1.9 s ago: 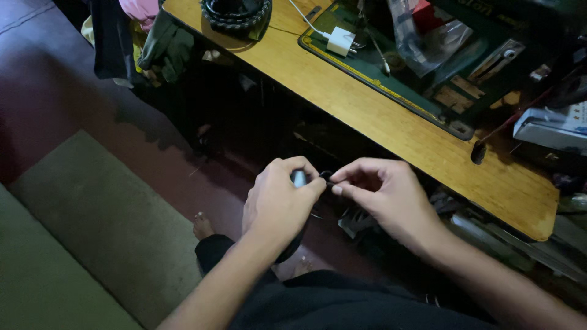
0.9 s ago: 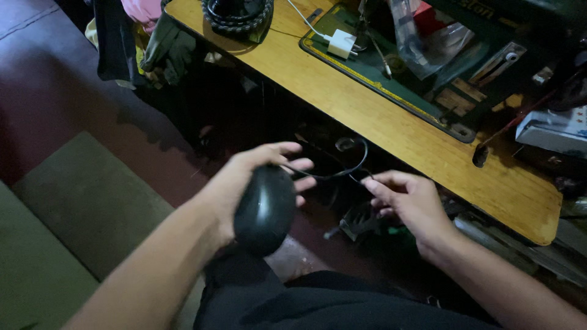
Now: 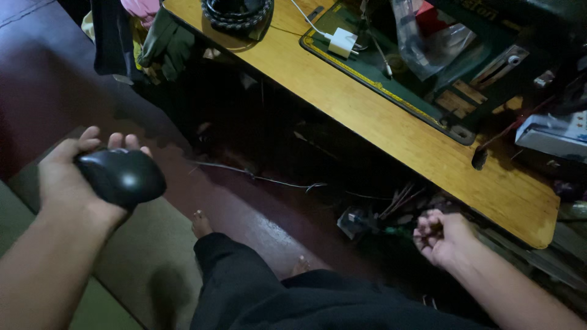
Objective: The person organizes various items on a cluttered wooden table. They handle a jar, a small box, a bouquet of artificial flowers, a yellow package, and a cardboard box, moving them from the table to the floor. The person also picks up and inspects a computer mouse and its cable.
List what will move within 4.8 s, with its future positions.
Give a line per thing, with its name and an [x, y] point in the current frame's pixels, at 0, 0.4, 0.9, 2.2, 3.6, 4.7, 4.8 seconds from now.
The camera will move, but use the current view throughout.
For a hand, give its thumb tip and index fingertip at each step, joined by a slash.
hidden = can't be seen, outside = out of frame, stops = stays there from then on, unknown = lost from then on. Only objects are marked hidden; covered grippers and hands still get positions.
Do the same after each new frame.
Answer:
black wired computer mouse: [122, 177] [186, 199] [282, 241] [277, 202] [298, 227] [267, 226] [261, 226]
left hand: [92, 143]/[93, 131] [189, 148]/[190, 136] [339, 209]/[321, 197] [276, 142]/[285, 128] [326, 146]/[319, 180] [298, 168]/[289, 188] [293, 168]/[283, 165]
right hand: [435, 218]/[434, 216] [418, 168]/[407, 168] [439, 142]/[434, 138] [378, 216]/[372, 227] [413, 177]/[400, 157] [414, 167]/[403, 172] [416, 167]/[405, 171]

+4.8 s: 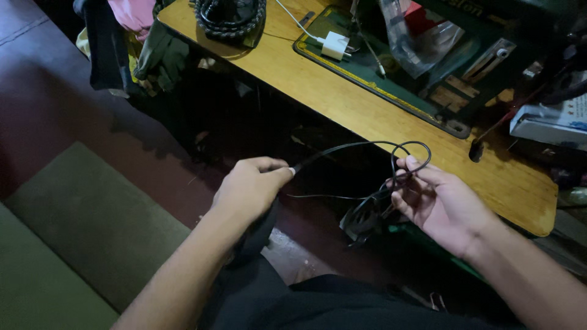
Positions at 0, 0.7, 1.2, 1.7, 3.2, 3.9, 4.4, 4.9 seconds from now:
black wired computer mouse: [262, 229] [305, 237] [295, 247] [306, 242] [152, 186] [221, 204] [337, 238] [354, 253]
left hand: [290, 170]/[281, 168] [355, 178]/[347, 186] [357, 190]/[360, 199] [372, 189]/[357, 178] [138, 132]/[132, 138] [216, 139]/[211, 148] [354, 156]/[348, 176] [398, 172]/[407, 188]
right hand: [411, 161]/[400, 166] [406, 157]/[392, 157] [414, 143]/[389, 148] [381, 177]/[372, 135] [433, 190]/[379, 187] [407, 218]/[396, 221] [344, 251]/[333, 218] [362, 234]/[353, 219]

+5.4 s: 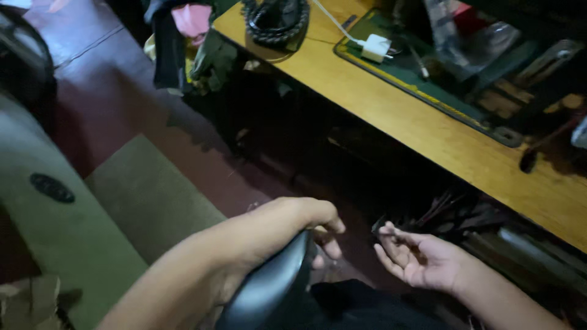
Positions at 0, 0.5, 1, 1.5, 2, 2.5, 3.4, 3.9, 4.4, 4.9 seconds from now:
black wired computer mouse: [271, 289] [277, 230] [240, 110] [229, 80] [290, 88] [378, 76] [359, 66] [351, 55] [279, 56] [280, 59]
left hand: [331, 218]/[339, 241] [335, 190]/[313, 189] [290, 68]/[287, 85] [274, 35]/[268, 51] [344, 10]/[334, 29] [390, 69]/[390, 71] [372, 57]/[361, 69] [371, 45]/[355, 62] [366, 44]/[365, 49] [370, 39]/[365, 43]
right hand: [395, 227]/[386, 223] [359, 151]/[338, 161] [337, 73]/[325, 85] [325, 60]/[315, 72] [471, 75]/[455, 80] [464, 77]/[442, 78] [440, 101]/[433, 106] [393, 104]/[394, 109] [388, 81]/[381, 91] [402, 77]/[409, 74]

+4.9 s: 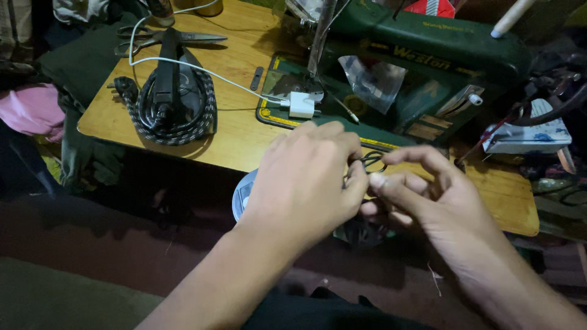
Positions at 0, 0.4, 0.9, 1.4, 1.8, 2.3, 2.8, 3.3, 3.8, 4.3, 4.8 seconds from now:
black wired computer mouse: [247, 196] [246, 194] [246, 197] [236, 199] [222, 203] [226, 207] [229, 207] [211, 222] [209, 208] [261, 249] [268, 256]
left hand: [359, 167]/[351, 167] [360, 182]/[349, 181] [352, 183]/[348, 173] [336, 178]/[327, 173] [317, 188]/[313, 183] [320, 200]/[317, 194] [323, 211]/[323, 206] [297, 202]/[293, 201] [302, 202]/[299, 198] [309, 181]/[310, 164] [334, 202]/[335, 207]
right hand: [388, 178]/[387, 166] [386, 176]/[382, 178] [392, 162]/[379, 159] [402, 147]/[394, 163] [415, 149]/[408, 159] [349, 200]/[330, 160] [360, 161]/[352, 172] [412, 138]/[388, 138] [440, 105]/[429, 110] [430, 132]/[420, 141] [475, 107]/[462, 105]

